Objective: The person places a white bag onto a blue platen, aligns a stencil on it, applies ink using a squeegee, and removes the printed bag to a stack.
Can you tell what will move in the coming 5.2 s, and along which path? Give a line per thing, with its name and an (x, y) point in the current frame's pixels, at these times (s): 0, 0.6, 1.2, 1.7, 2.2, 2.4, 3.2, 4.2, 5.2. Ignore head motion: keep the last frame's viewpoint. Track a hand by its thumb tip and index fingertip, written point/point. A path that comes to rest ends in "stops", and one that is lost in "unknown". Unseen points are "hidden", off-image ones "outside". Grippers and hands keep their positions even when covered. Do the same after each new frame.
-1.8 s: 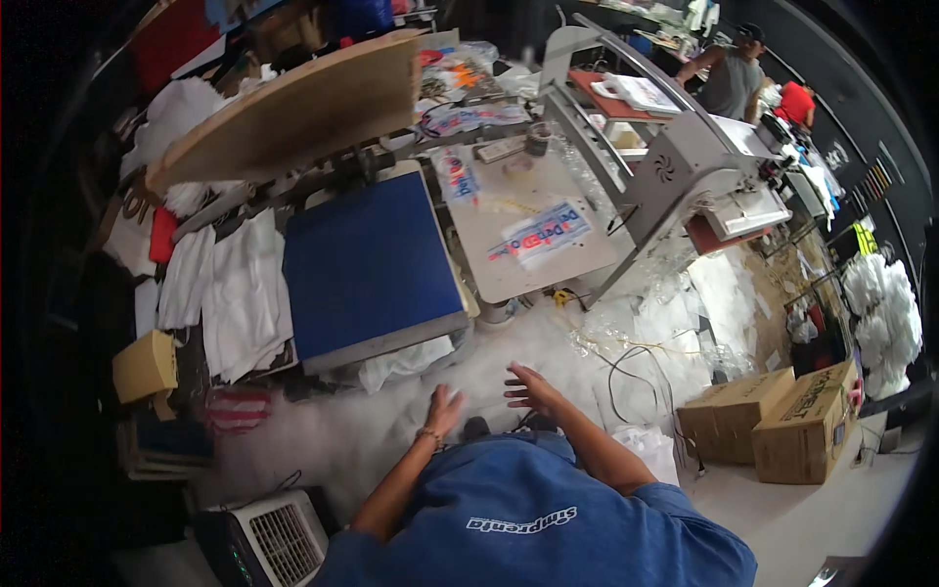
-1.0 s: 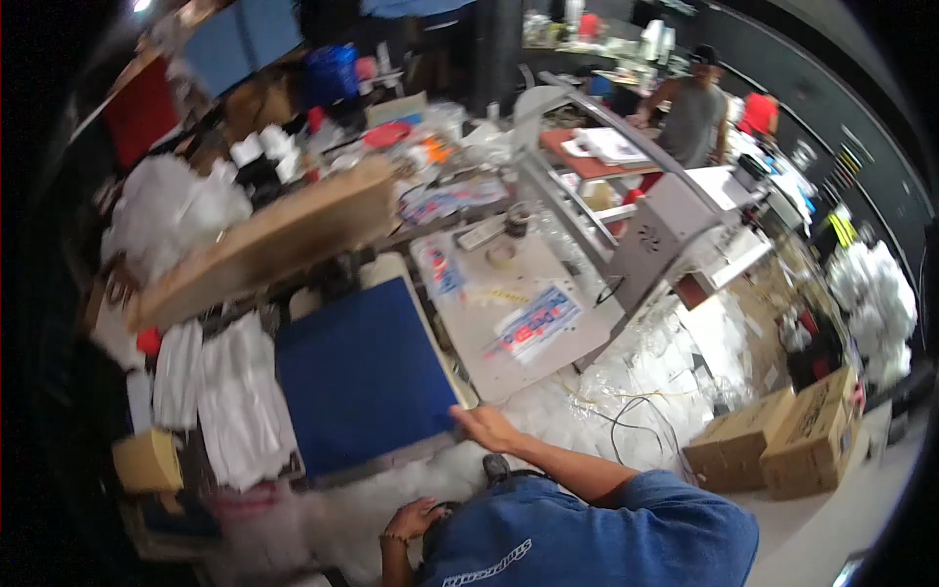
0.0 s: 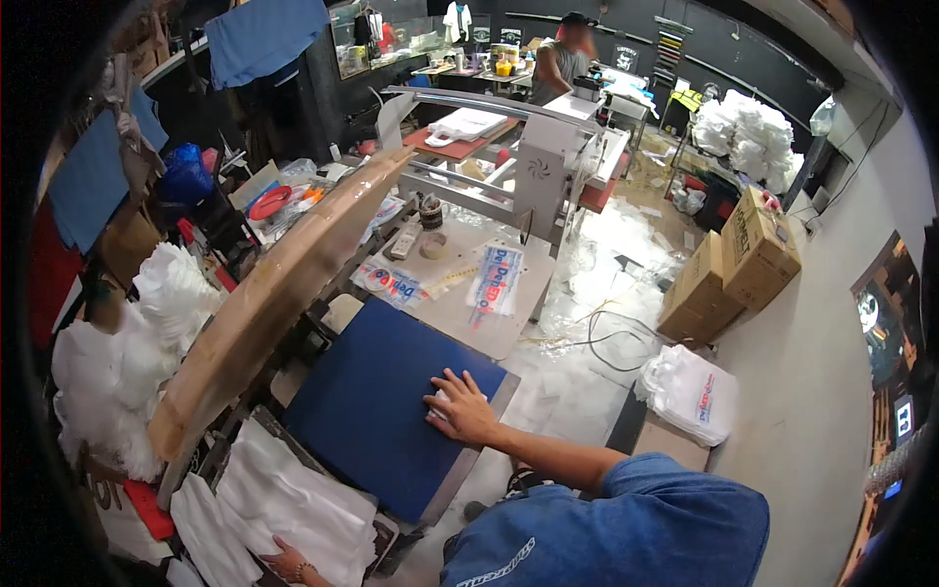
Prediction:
white fabric bag: (298, 506) (277, 528) (341, 511) (423, 417) (417, 413) (415, 415) stops
clear transfer film with red and blue logo: (496, 283) (496, 283) (496, 283) (496, 283) (496, 283) (496, 283) (487, 288) (437, 336) (406, 419)
crumpled white cloth: (439, 404) (438, 409) (465, 458) (543, 420) (532, 416) (529, 416) (580, 414) (554, 391) (467, 424)
left hand: (273, 542)/(266, 556) (245, 557)/(240, 564) (314, 571)/(296, 566) (362, 451)/(357, 456) (364, 452)/(350, 458) (417, 398)/(395, 381) (473, 316)/(449, 308) (408, 339)/(403, 326) unknown
right hand: (431, 415)/(428, 396) (430, 413)/(444, 407) (459, 465)/(434, 448) (524, 394)/(516, 422) (506, 406)/(511, 414) (504, 406)/(512, 415) (561, 405)/(566, 414) (536, 394)/(539, 398) (459, 419)/(432, 397)

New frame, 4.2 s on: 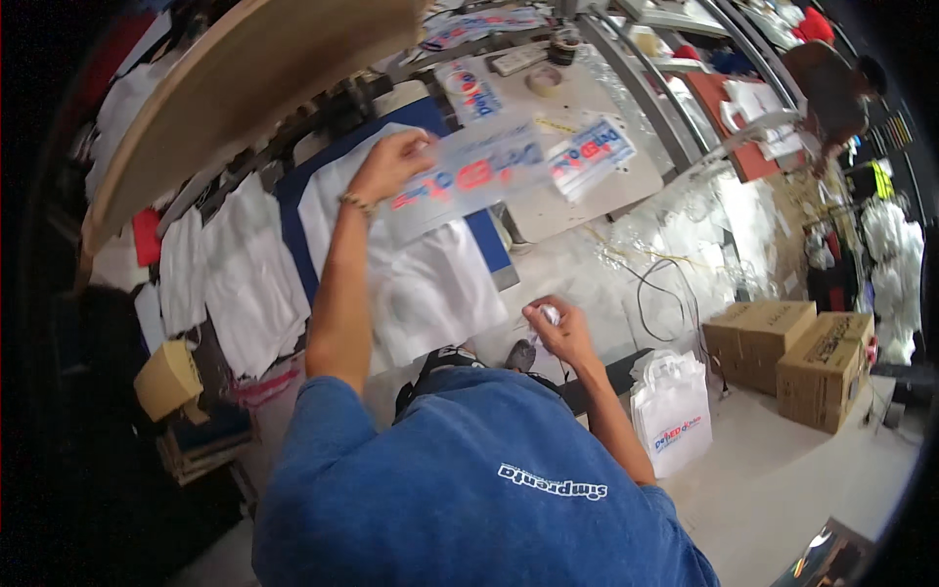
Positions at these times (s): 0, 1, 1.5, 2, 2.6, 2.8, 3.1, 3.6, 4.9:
clear transfer film with red and blue logo: (467, 178) (381, 247) (382, 243) hidden hidden hidden hidden hidden (388, 242)
heat press upper platen with tan cover and handle: (249, 88) (249, 88) (247, 95) (348, 268) (419, 209) (423, 207) (421, 204) (418, 208) (287, 168)
crumpled white cloth: (546, 318) (436, 288) (432, 285) (496, 321) (389, 346) (368, 338) (381, 353) (390, 357) hidden
right hand: (525, 309)/(528, 313) (433, 278)/(421, 239) (430, 279)/(419, 241) (482, 309)/(494, 301) (378, 348)/(384, 321) (377, 355)/(378, 324) (404, 374)/(387, 334) (418, 368)/(400, 339) unknown

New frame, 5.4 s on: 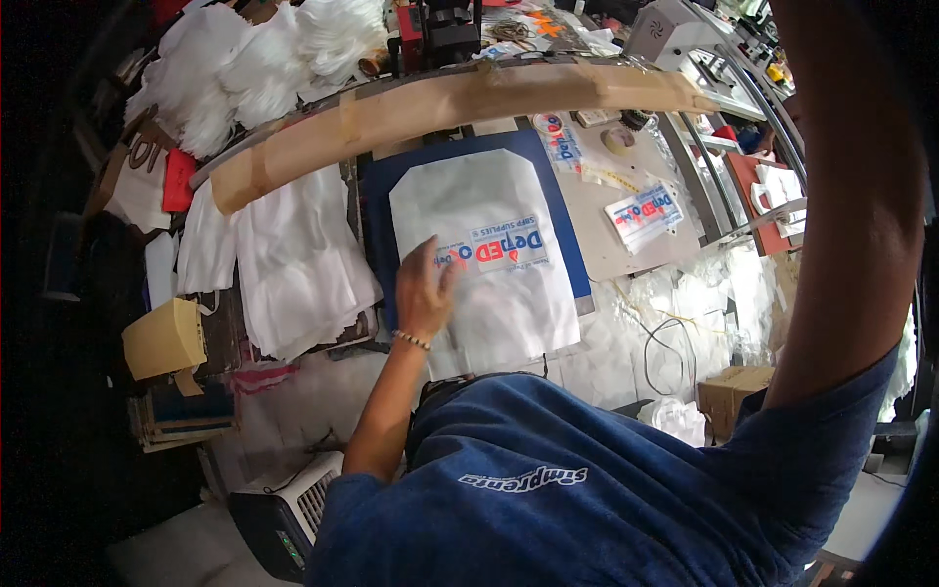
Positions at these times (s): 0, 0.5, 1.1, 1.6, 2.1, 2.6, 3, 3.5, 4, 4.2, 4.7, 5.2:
heat press upper platen with tan cover and handle: (442, 101) (444, 57) (420, 49) stops
crumpled white cloth: hidden hidden hidden hidden (439, 267) (516, 304) (575, 331) (579, 345) (568, 346) stops
left hand: (451, 261)/(433, 242) (413, 279)/(407, 281) (398, 249)/(399, 246) (399, 245)/(397, 245) (400, 245)/(396, 247) (404, 236)/(398, 226) (411, 234)/(401, 228) (472, 282)/(471, 285) (425, 243)/(404, 229) (417, 237)/(395, 226) (412, 240)/(404, 237) (478, 270)/(476, 274)

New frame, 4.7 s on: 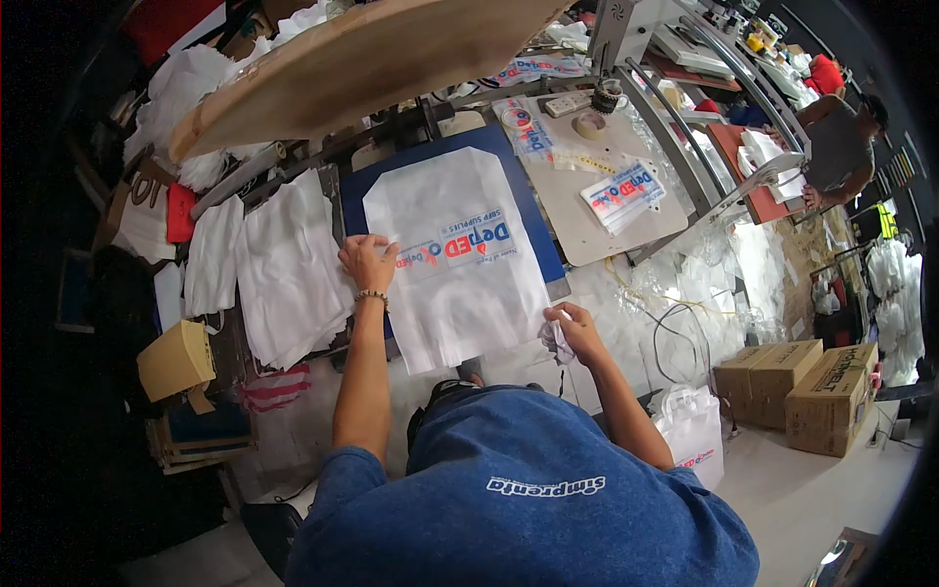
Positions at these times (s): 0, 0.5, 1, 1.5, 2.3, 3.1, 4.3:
clear transfer film with red and blue logo: (456, 247) (467, 239) (463, 240) (484, 255) (572, 364) (461, 255) (455, 254)
crumpled white cloth: (558, 340) (556, 339) (556, 337) (560, 338) (575, 324) (565, 300) (514, 308)
left hand: (392, 246)/(383, 244) (451, 267)/(450, 271) (466, 272)/(463, 273) (482, 277)/(481, 279) (549, 363)/(550, 359) (390, 253)/(386, 243) (397, 246)/(394, 236)
right hand: (547, 307)/(546, 315) (548, 307)/(546, 314) (548, 309)/(545, 315) (551, 308)/(547, 314) (561, 292)/(557, 297) (548, 266)/(557, 271) (513, 289)/(509, 262)

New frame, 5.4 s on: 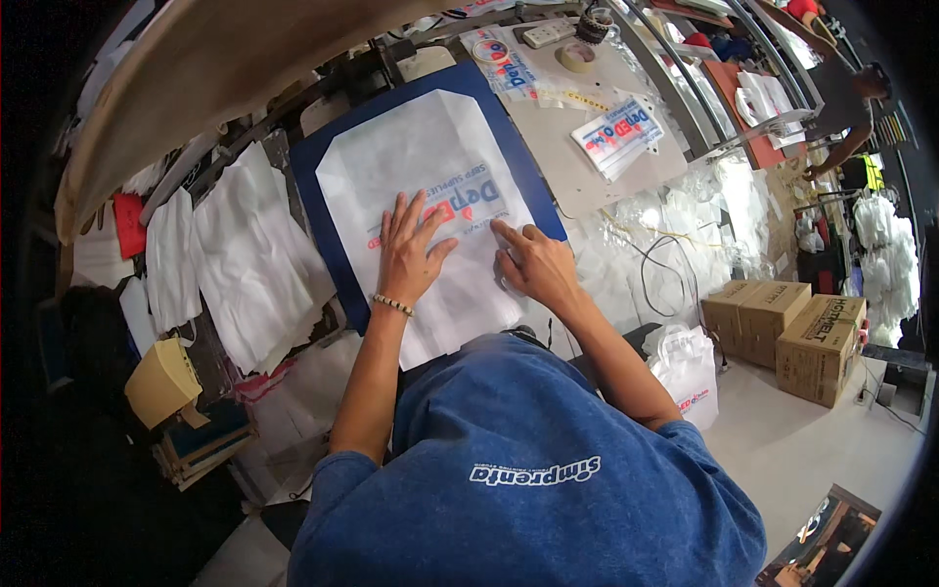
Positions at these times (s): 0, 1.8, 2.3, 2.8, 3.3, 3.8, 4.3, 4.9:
heat press upper platen with tan cover and handle: (220, 62) (470, 215) (480, 191) (454, 175) (450, 181) (450, 178) stops
crumpled white cloth: (508, 276) (587, 300) (526, 290) (448, 330) (457, 333) (460, 331) (449, 328) (443, 342)
left hand: (451, 238)/(443, 208) (452, 347)/(426, 316) (458, 255)/(446, 259) (396, 137)/(362, 119) (403, 150)/(373, 147) (404, 148)/(372, 150) (402, 146)/(370, 150) (390, 148)/(364, 157)
right hand: (506, 253)/(499, 219) (593, 263)/(579, 268) (511, 307)/(525, 268) (460, 343)/(453, 313) (462, 346)/(464, 316) (460, 343)/(471, 317) (458, 338)/(461, 311) (473, 353)/(458, 325)

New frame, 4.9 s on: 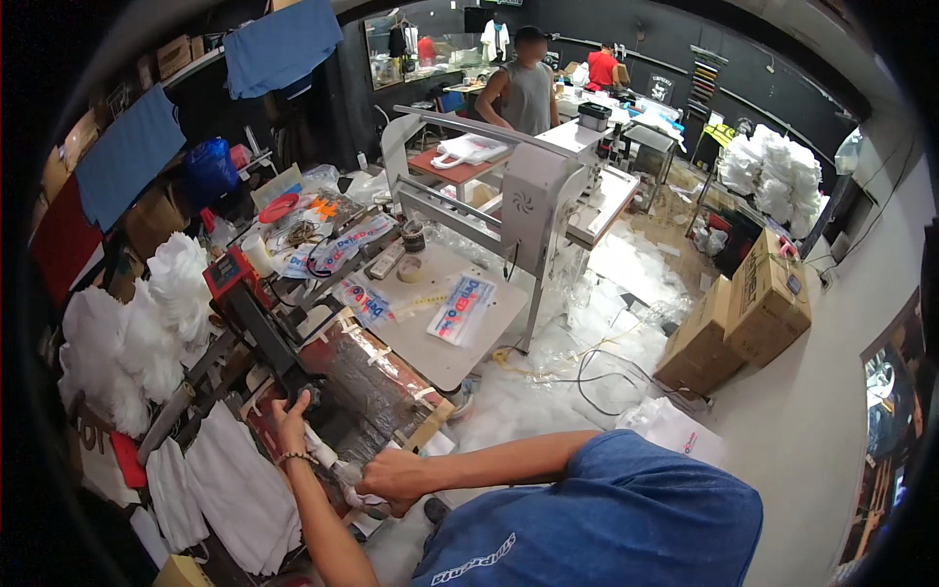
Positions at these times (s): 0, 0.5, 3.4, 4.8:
heat press upper platen with tan cover and handle: (355, 396) (364, 390) hidden (223, 333)
crumpled white cloth: (373, 502) hidden (398, 424) (451, 417)
left hand: (304, 390)/(292, 400) (233, 428)/(229, 386) unknown
right hand: (399, 504)/(379, 488) (339, 531)/(316, 471) (382, 417)/(377, 406) (452, 401)/(453, 391)

